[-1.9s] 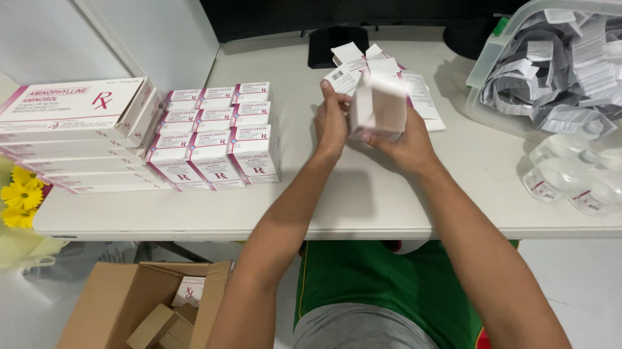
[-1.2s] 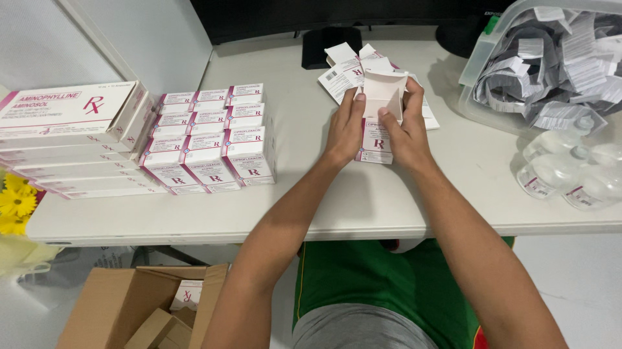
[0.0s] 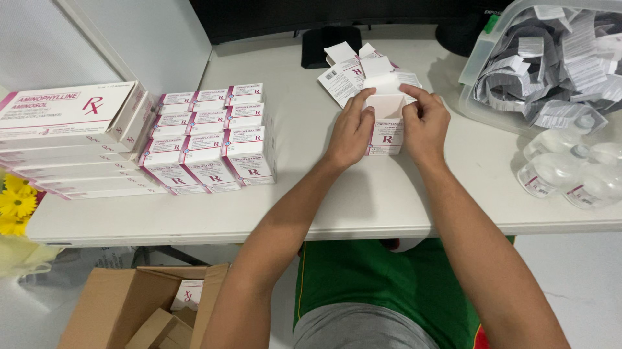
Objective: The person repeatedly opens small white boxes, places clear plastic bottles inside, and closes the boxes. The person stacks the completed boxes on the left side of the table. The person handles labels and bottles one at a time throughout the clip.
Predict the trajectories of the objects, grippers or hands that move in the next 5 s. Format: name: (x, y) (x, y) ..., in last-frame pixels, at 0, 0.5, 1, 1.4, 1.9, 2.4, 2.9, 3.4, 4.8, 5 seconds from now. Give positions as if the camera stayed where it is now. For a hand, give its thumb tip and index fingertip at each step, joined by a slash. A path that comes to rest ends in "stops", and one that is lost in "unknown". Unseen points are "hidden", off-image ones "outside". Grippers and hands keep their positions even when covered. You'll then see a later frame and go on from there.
clear plastic bottle: (546, 174) (546, 174) (546, 174) (546, 174) (546, 174) (546, 174) (508, 174) (473, 173) (442, 170) (441, 170)
folded paper leaflet: hidden hidden hidden hidden (481, 99) (417, 166) stops
left hand: (370, 106)/(373, 86) (368, 110)/(375, 92) (392, 134)/(391, 107) (424, 170)/(438, 159) (431, 161)/(430, 141) (422, 149)/(429, 153) (430, 153)/(435, 167) (426, 148)/(427, 160) (428, 182)/(442, 146) (422, 181)/(433, 146)
right hand: (411, 107)/(404, 88) (412, 107)/(405, 99) (430, 89)/(427, 89) (477, 100)/(490, 76) (470, 127)/(470, 130) (487, 154)/(498, 134) (549, 152)/(555, 127) (482, 161)/(485, 136) (454, 169)/(462, 160) (451, 173)/(462, 161)

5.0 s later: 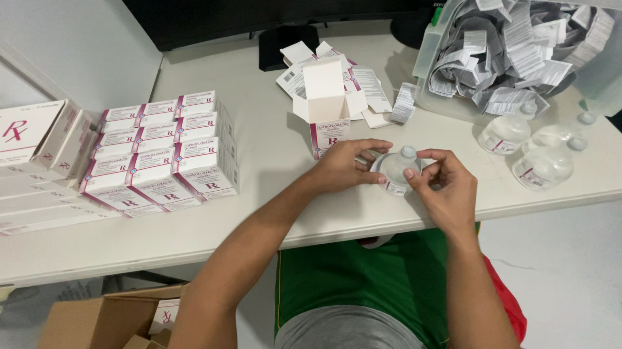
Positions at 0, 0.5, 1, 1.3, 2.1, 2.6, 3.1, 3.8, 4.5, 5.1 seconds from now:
small white and pink Rx box: (329, 124) (329, 124) (329, 124) (329, 124) (329, 124) (329, 124) (329, 124) (329, 124) (324, 154) (327, 154)
clear plastic bottle: (398, 170) (395, 169) (392, 166) (392, 162) (394, 162) (389, 153) (319, 89) (324, 97) (324, 121) (328, 120)
folded paper leaflet: (377, 164) (376, 165) (370, 165) (372, 158) (375, 170) (364, 154) (300, 97) (304, 105) (299, 124) (301, 124)
left hand: (380, 182)/(389, 146) (383, 190)/(384, 157) (383, 193)/(380, 149) (384, 184)/(381, 143) (375, 175)/(381, 149) (375, 174)/(377, 135) (310, 111)/(306, 74) (317, 125)/(317, 87) (314, 152)/(318, 114) (322, 150)/(315, 106)
right hand: (407, 172)/(416, 159) (399, 193)/(419, 145) (400, 188)/(412, 159) (400, 187)/(421, 146) (405, 185)/(412, 147) (395, 174)/(403, 138) (331, 106)/(326, 67) (339, 122)/(328, 83) (344, 146)/(332, 108) (345, 145)/(343, 106)

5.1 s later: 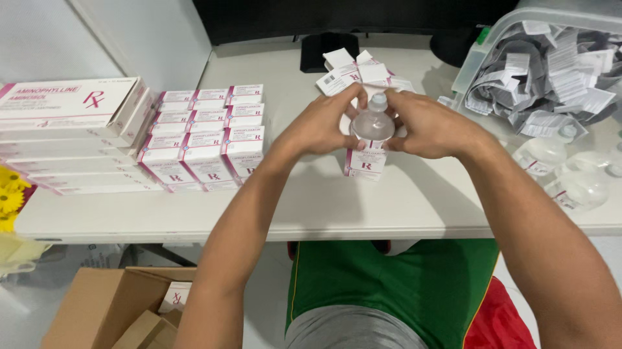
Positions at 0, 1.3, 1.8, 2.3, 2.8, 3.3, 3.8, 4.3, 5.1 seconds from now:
small white and pink Rx box: (365, 155) (362, 149) (363, 148) (368, 146) (380, 138) (373, 144) (373, 143) (390, 137) (336, 75)
clear plastic bottle: (373, 122) (363, 141) (363, 141) hidden hidden hidden hidden hidden hidden
left hand: (364, 150)/(363, 109) (367, 176)/(353, 141) (364, 159)/(308, 125) (367, 134)/(358, 110) (363, 121)/(359, 92) (362, 124)/(360, 114) (366, 132)/(363, 125) (374, 142)/(383, 126) (290, 109)/(285, 81)
right hand: (386, 147)/(387, 112) (371, 151)/(386, 125) (430, 120)/(457, 112) (373, 121)/(381, 84) (400, 105)/(391, 103) (388, 129)/(379, 117) (380, 133)/(376, 132) (390, 152)/(386, 113) (333, 76)/(353, 47)

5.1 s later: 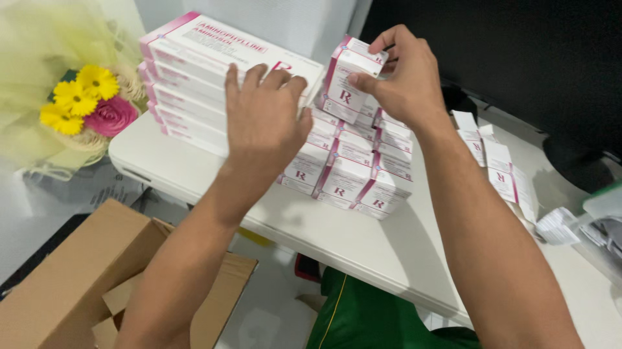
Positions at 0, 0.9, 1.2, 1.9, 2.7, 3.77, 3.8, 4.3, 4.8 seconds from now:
small white and pink Rx box: (353, 80) (181, 57) stops
small white and pink Rx box: (507, 182) (507, 182) (381, 112) (387, 90) (411, 126) (423, 87) (426, 86) (410, 116) (405, 132)
left hand: (303, 113)/(300, 83) (353, 128)/(373, 100) (369, 130)/(374, 99) (374, 103)/(352, 93) (384, 90)/(402, 101) (404, 97)/(399, 87) (405, 98)/(402, 87) (403, 100)/(400, 68) (398, 90)/(401, 89)
right hand: (351, 81)/(374, 53) (351, 131)/(351, 97) (380, 143)/(388, 113) (376, 125)/(417, 86) (442, 113)/(418, 95) (398, 120)/(429, 95) (398, 122)/(428, 97) (431, 104)/(448, 75) (409, 113)/(411, 98)

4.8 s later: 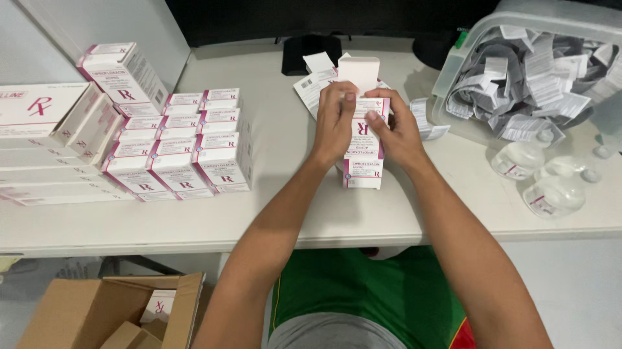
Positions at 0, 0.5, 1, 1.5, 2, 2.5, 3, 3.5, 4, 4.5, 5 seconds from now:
small white and pink Rx box: (364, 131) (367, 139) (366, 141) (360, 135) (383, 108) (364, 102) (368, 114) (369, 123) (372, 118) stops
clear plastic bottle: (518, 160) (518, 160) (518, 160) (518, 160) (518, 160) (518, 160) (518, 160) (518, 160) (518, 160) (518, 160) (521, 141)
folded paper leaflet: (428, 121) (428, 121) (428, 121) (428, 121) (428, 121) (428, 121) (428, 121) (428, 121) (428, 121) (425, 143) (422, 140)
left hand: (352, 90)/(357, 88) (363, 99)/(363, 110) (362, 102)/(365, 96) (350, 93)/(352, 107) (348, 88)/(356, 69) (373, 119)/(359, 100) (375, 111)/(350, 90) (346, 101)/(357, 96) (354, 102)/(327, 72) (421, 160)/(417, 132) (397, 167)/(423, 125)
right hand: (366, 112)/(368, 96) (386, 96)/(391, 96) (387, 106)/(386, 99) (378, 104)/(377, 103) (399, 97)/(392, 96) (400, 96)/(388, 84) (375, 108)/(386, 83) (392, 101)/(389, 93) (425, 106)/(437, 89) (418, 189)/(418, 177) (509, 154)/(520, 118)

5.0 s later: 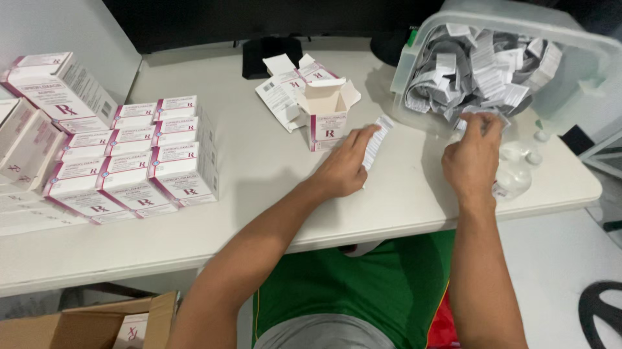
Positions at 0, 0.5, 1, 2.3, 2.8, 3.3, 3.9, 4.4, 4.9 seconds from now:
clear plastic bottle: (461, 138) (386, 171) (389, 170) (389, 168) (387, 171) (388, 162) (387, 167) (332, 99) (326, 71)
folded paper leaflet: (375, 142) (410, 159) (407, 179) (374, 177) (370, 171) (374, 171) (371, 173) (314, 109) (300, 84)
left hand: (357, 169)/(377, 127) (362, 175)/(383, 132) (373, 182)/(381, 154) (372, 180)/(372, 157) (378, 186)/(373, 157) (376, 175)/(370, 148) (382, 179)/(371, 154) (324, 118)/(310, 89) (324, 90)/(302, 62)
right hand: (457, 148)/(463, 115) (383, 179)/(429, 132) (382, 187)/(403, 155) (385, 189)/(401, 155) (384, 191)/(398, 155) (394, 189)/(407, 148) (385, 186)/(402, 157) (333, 123)/(347, 86) (330, 93)/(341, 51)

